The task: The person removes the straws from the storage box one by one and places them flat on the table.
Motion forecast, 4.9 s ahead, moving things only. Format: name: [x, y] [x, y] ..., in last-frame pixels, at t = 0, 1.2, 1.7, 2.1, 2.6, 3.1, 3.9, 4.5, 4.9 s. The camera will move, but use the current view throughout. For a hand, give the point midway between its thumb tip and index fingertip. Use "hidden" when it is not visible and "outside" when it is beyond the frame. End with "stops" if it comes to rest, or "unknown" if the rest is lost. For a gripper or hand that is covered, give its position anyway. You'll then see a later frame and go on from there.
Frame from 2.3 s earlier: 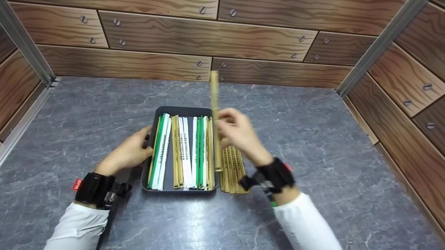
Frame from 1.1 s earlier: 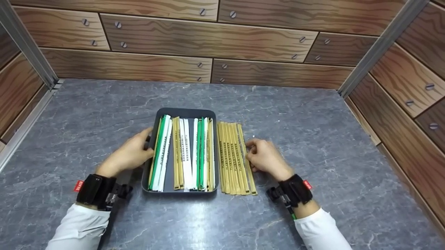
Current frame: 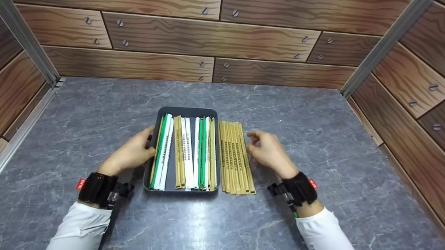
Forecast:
tan paper-wrapped straw: [177, 152] [174, 154] [181, 157] [186, 150] [209, 133] [255, 145] [253, 157] stops
right hand: [252, 144] [185, 151] [184, 149] [192, 145] [215, 132] [259, 143] [259, 153] stops

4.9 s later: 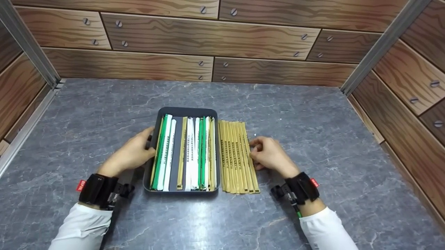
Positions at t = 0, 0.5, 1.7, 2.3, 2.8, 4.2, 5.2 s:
tan paper-wrapped straw: [182, 153] [182, 153] [181, 154] [184, 144] [191, 122] [259, 155] [254, 156]
right hand: [257, 151] [236, 130] [189, 145] [191, 142] [199, 121] [261, 150] [262, 153]

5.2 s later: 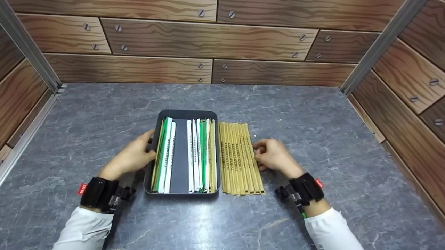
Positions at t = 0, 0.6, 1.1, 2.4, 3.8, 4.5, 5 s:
tan paper-wrapped straw: hidden hidden hidden [160, 155] [186, 129] [263, 134] [261, 155]
right hand: [262, 154] [246, 139] [179, 139] [184, 152] [191, 135] [266, 135] [264, 152]

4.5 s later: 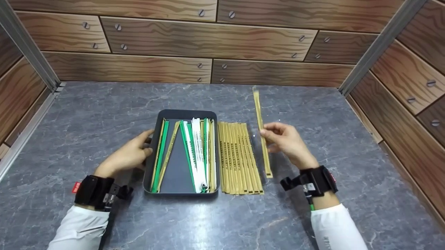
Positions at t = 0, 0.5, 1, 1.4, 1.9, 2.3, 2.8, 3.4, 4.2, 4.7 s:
tan paper-wrapped straw: [262, 133] [260, 155] [259, 158] stops
tan paper-wrapped straw: [168, 156] [168, 156] [168, 156] [168, 156] [168, 156] [168, 156] [166, 159] [178, 157] [201, 143] [248, 135]
right hand: [265, 134] [263, 152] [263, 153] [262, 153] [262, 141] [211, 127] [179, 149] [184, 152] [204, 141] [249, 130]

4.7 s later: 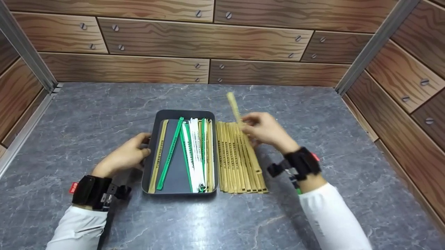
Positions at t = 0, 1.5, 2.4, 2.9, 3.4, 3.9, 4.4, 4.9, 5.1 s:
tan paper-wrapped straw: [245, 133] [260, 157] stops
tan paper-wrapped straw: [159, 155] [159, 155] [159, 155] [159, 155] [157, 155] [172, 153] [172, 147] [192, 122] [223, 118]
right hand: [246, 130] [266, 151] [251, 135] [188, 130] [171, 153] [174, 149] [181, 146] [199, 123] [228, 118]

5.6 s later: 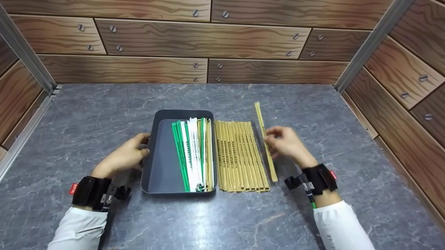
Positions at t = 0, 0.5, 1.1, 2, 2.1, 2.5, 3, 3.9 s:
tan paper-wrapped straw: [266, 142] [265, 153] [263, 155] stops
right hand: [269, 140] [269, 150] [269, 151] [269, 150] [269, 147] [237, 129] [207, 136] [198, 141]

